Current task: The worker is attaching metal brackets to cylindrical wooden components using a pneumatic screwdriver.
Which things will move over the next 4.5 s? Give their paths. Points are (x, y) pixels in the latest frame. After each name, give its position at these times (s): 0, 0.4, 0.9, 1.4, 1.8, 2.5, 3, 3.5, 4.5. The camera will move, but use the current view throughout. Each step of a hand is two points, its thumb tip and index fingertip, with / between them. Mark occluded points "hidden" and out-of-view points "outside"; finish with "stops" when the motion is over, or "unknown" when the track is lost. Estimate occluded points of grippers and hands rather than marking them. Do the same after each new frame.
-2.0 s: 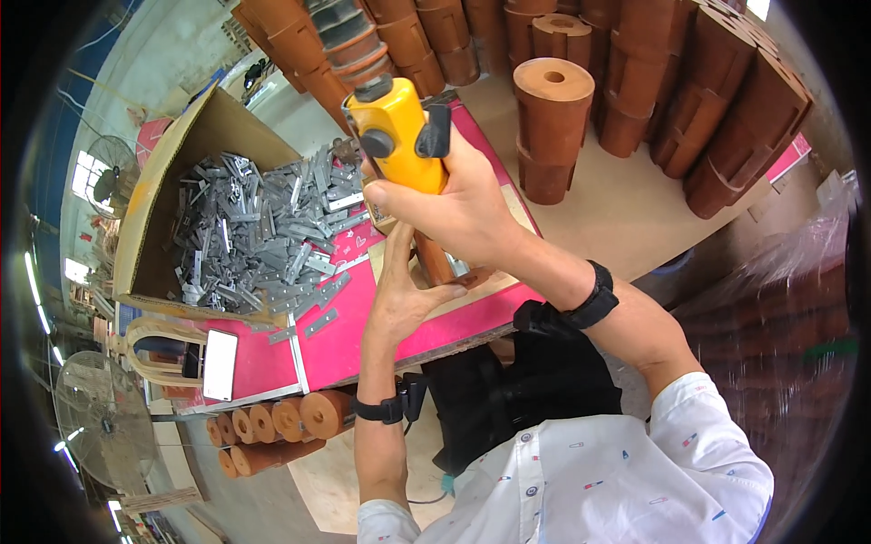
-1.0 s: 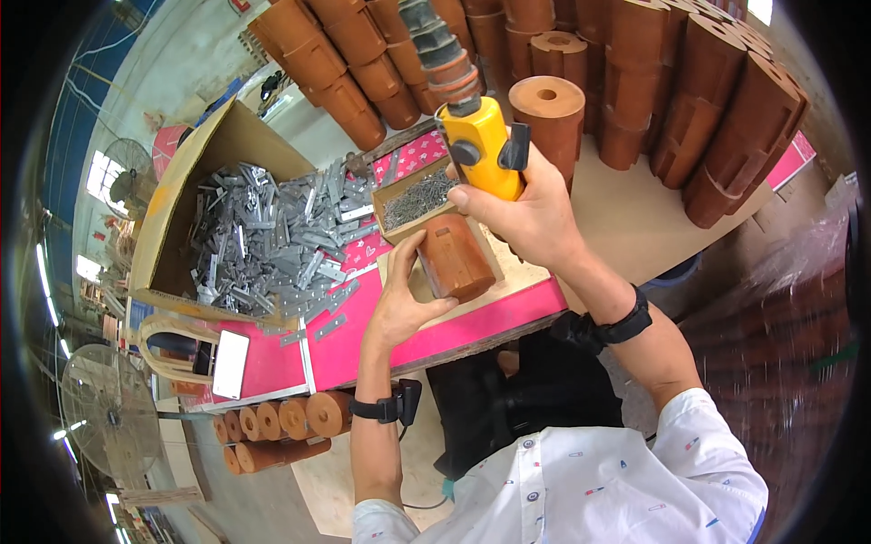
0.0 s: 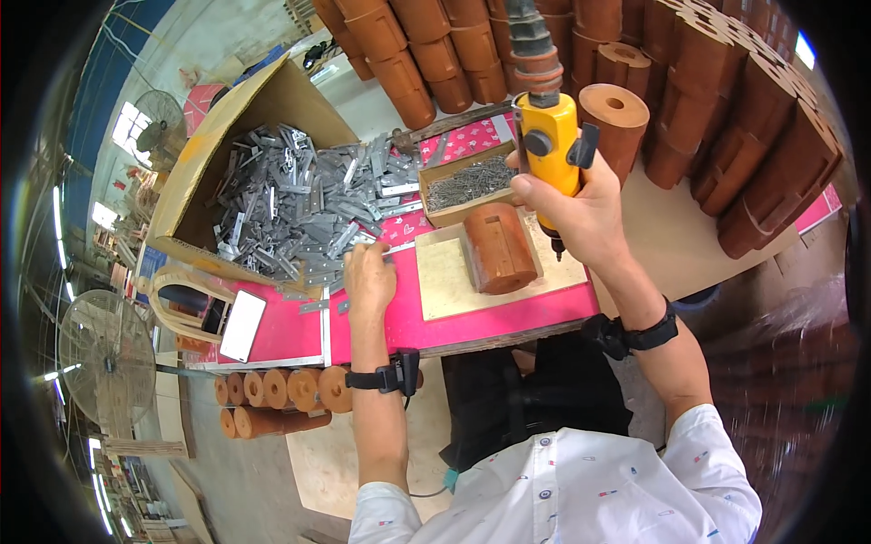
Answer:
yellow pneumatic screwdriver: (550, 152) (545, 152) (546, 149) (543, 147) (540, 148) (571, 154) (555, 153) (545, 151) (580, 146)
flat metal bracket: hidden (400, 254) (479, 236) (503, 258) (499, 250) stops
left hand: (392, 264)/(386, 247) (402, 262)/(397, 253) (470, 254)/(464, 236) (506, 292)/(508, 287) (504, 292)/(501, 270) (354, 534)/(399, 513) outside (375, 226)/(384, 229) (477, 174)/(478, 170)
right hand: (514, 182)/(526, 141) (514, 187)/(525, 146) (511, 183)/(521, 146) (509, 182)/(525, 144) (507, 185)/(519, 143) (543, 173)/(541, 147) (530, 174)/(529, 152) (516, 174)/(515, 153) (551, 162)/(551, 142)

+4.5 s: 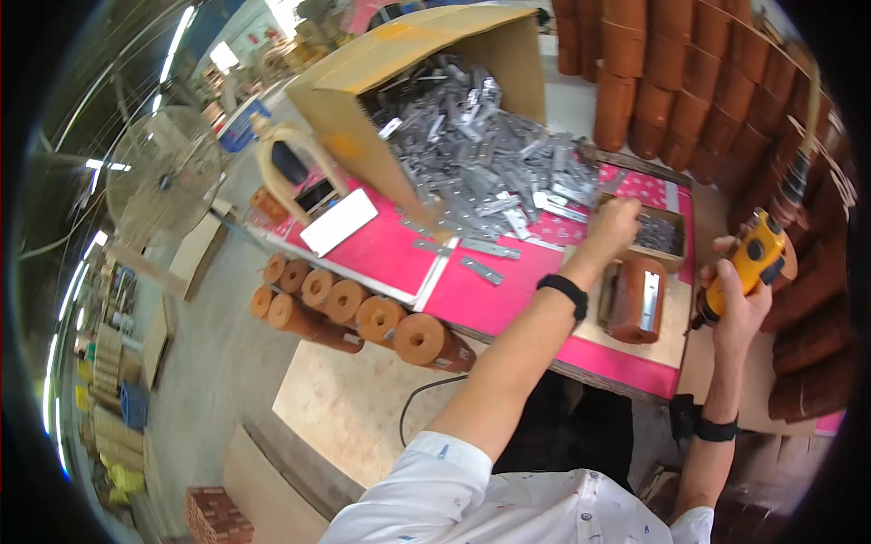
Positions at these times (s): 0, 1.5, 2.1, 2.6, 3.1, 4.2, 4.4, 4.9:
yellow pneumatic screwdriver: (746, 261) (719, 180) (711, 167) (697, 174) (693, 174) (696, 181) (697, 182) (702, 194)
left hand: (631, 221)/(633, 218) (635, 293)/(637, 268) (634, 279)/(642, 261) (629, 280)/(638, 262) (631, 279)/(637, 264) (626, 306)/(634, 261) (624, 346)/(630, 250) (626, 345)/(625, 249)
right hand: (722, 260)/(727, 244) (692, 188)/(702, 171) (682, 178)/(700, 158) (668, 183)/(690, 171) (665, 185)/(688, 173) (667, 197)/(691, 180) (662, 195)/(690, 178) (666, 206)/(693, 185)

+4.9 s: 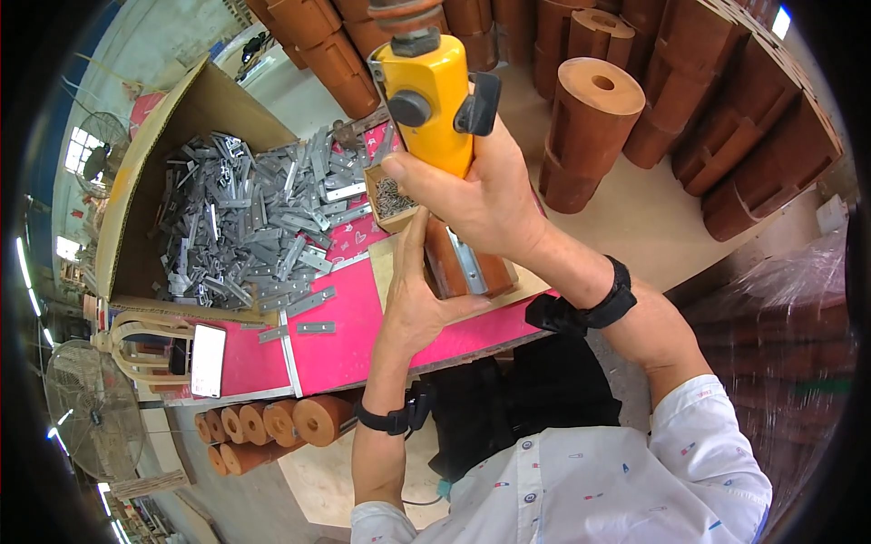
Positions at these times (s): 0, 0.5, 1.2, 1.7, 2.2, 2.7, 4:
yellow pneumatic screwdriver: (431, 113) (444, 96) (503, 110) (470, 110) (443, 129) (446, 116) (430, 120)
brown grooved wooden cylinder: (468, 261) (474, 279) stops
flat metal bracket: (468, 264) (475, 280) stops
small screw: hidden hidden hidden (450, 272) (469, 278) (469, 273) (464, 271)
left hand: (491, 306)/(425, 210) (404, 199)/(402, 179) (410, 177)/(410, 171) (449, 281)/(440, 256) (463, 283)/(455, 258) (461, 281)/(450, 252) (461, 279)/(446, 249)
right hand: (387, 172)/(415, 111) (394, 153)/(423, 104) (453, 158)/(471, 105) (407, 182)/(430, 116) (377, 204)/(407, 130) (377, 190)/(407, 125) (370, 194)/(396, 129)

